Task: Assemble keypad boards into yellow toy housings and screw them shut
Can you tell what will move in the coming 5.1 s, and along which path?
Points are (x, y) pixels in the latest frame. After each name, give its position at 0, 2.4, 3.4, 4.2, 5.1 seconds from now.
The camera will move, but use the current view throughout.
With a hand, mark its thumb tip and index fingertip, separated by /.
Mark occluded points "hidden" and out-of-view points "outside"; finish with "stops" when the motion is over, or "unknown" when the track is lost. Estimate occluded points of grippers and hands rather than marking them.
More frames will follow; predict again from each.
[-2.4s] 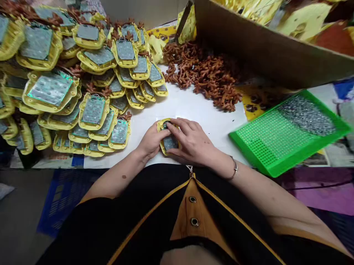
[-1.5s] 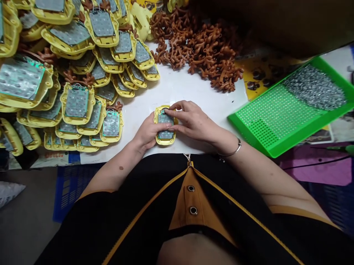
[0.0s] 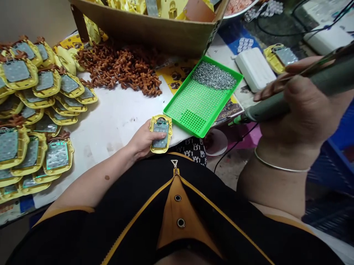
yellow toy housing with keypad board: (160, 134) (158, 135) (164, 137) (148, 131) (144, 127)
electric screwdriver: (304, 88) (182, 95) (199, 87) hidden (189, 122)
left hand: (170, 136)/(163, 123) (165, 135)/(162, 124) (155, 146)/(171, 127) (156, 132)/(152, 124) (151, 126)/(147, 119)
right hand: (290, 79)/(294, 69) (155, 108)/(158, 92) (183, 91)/(193, 77) unknown

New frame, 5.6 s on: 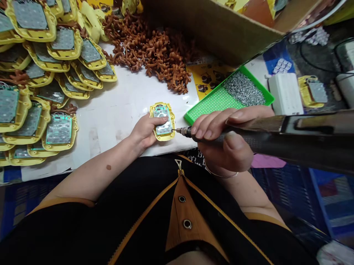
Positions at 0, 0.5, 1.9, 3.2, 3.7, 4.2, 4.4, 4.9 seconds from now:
yellow toy housing with keypad board: (162, 121) (162, 121) (161, 122) (161, 120) (152, 123) (126, 122) stops
electric screwdriver: (271, 136) (267, 137) hidden (262, 131) (317, 168) (255, 147) stops
left hand: (169, 120)/(168, 112) (170, 120)/(168, 112) (173, 122)/(165, 112) (172, 121)/(165, 112) (162, 123)/(157, 113) (133, 124)/(133, 111) (129, 123)/(129, 111) (131, 125)/(131, 112)
right hand: (222, 138)/(235, 124) (222, 141)/(230, 131) (239, 141)/(245, 136) (189, 134)/(198, 125) (304, 143)/(326, 134) unknown

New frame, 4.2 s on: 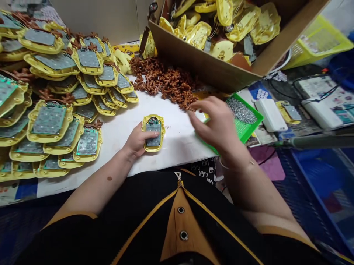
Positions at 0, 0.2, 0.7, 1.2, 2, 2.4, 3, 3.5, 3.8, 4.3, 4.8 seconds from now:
yellow toy housing with keypad board: (153, 133) (149, 135) (151, 135) (148, 132) (152, 137) (151, 140) (154, 144) (155, 145) (154, 145) (155, 145) (153, 140)
brown plastic antler: hidden hidden (173, 92) (165, 99) (158, 112) (155, 114) (163, 121) (163, 123) (163, 122) (164, 122) (155, 117)
left hand: (162, 134)/(157, 125) (158, 134)/(153, 125) (160, 136)/(156, 126) (156, 132)/(153, 123) (161, 138)/(158, 128) (160, 140)/(158, 131) (163, 146)/(163, 137) (163, 146)/(161, 137) (163, 145)/(161, 137) (163, 149)/(163, 139) (161, 141)/(160, 131)

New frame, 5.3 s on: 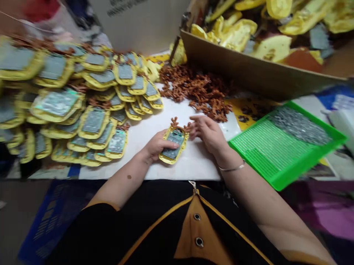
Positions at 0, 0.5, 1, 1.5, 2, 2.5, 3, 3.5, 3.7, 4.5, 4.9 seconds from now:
yellow toy housing with keypad board: (173, 145) outside (12, 117) (24, 106) hidden hidden hidden hidden hidden hidden hidden
brown plastic antler: (174, 121) outside hidden hidden hidden hidden hidden hidden hidden hidden hidden
brown plastic antler: (189, 128) (4, 41) hidden hidden hidden hidden hidden hidden hidden hidden hidden
yellow toy housing: hidden hidden hidden hidden hidden (274, 45) outside (169, 108) (169, 115) (180, 127) (164, 90)
grey keypad circuit board: hidden hidden hidden hidden hidden hidden hidden hidden (186, 122) (188, 137) (175, 131)
small round black speaker: hidden hidden hidden hidden hidden hidden hidden hidden hidden (200, 152) (182, 128)
left hand: (181, 148)/(181, 136) (5, 63)/outside (10, 102)/(7, 103) (28, 100)/(23, 105) (120, 113)/(114, 101) (172, 129)/(175, 127) (191, 124)/(190, 122) (159, 90)/(183, 104) (171, 110)/(181, 108) (179, 160)/(196, 98) (163, 122)/(172, 66)
right hand: (195, 119)/(189, 121) (185, 128)/(187, 126) (183, 130)/(186, 128) (183, 130)/(184, 130) (232, 40)/(229, 38) (273, 37)/(282, 31) outside (184, 130)/(178, 123) (196, 127)/(197, 101) (181, 118)/(179, 119) (188, 119)/(171, 132)

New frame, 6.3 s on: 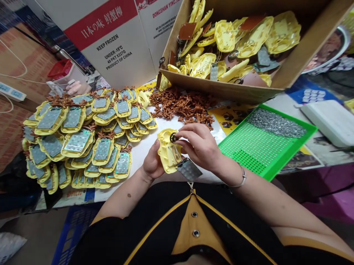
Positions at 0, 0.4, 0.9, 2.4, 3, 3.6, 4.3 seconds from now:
yellow toy housing: (169, 151) (172, 152) (172, 152) (167, 161) (167, 159) (171, 163) (171, 162)
grey keypad circuit board: (189, 170) (188, 172) (188, 172) (180, 139) (181, 142) (178, 140) (175, 149)
small round black speaker: (174, 138) (174, 138) (173, 138) (170, 149) (169, 149) (173, 152) hidden
left hand: (159, 138)/(176, 136) (163, 141)/(179, 138) (164, 138)/(180, 138) (177, 152)/(173, 148) (175, 150)/(171, 147) (176, 156)/(175, 152) (174, 157)/(174, 151)
right hand: (176, 141)/(174, 137) (175, 142)/(175, 138) (176, 141)/(176, 138) (181, 140)/(182, 132) (181, 144)/(182, 143) (176, 139)/(177, 141) (181, 150)/(176, 148)

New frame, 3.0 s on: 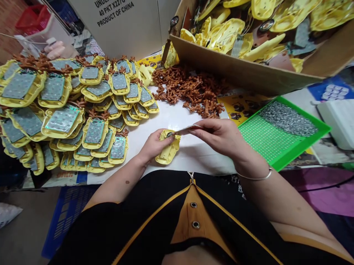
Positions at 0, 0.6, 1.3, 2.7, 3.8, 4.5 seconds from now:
yellow toy housing: (167, 147) (172, 152) (171, 151) (170, 146) (173, 154) (173, 154)
grey keypad circuit board: (187, 130) (183, 128) (179, 138) (174, 146) (174, 157) (175, 157)
left hand: (178, 138)/(173, 134) (179, 145)/(177, 140) (176, 146)/(176, 140) (175, 141)/(176, 134) (177, 151)/(179, 144) (179, 153)/(180, 146)
right hand: (188, 133)/(188, 132) (182, 127)/(181, 129) (186, 139)/(180, 137) (179, 154)/(174, 153) (175, 140)/(169, 139) (176, 140)/(175, 144)

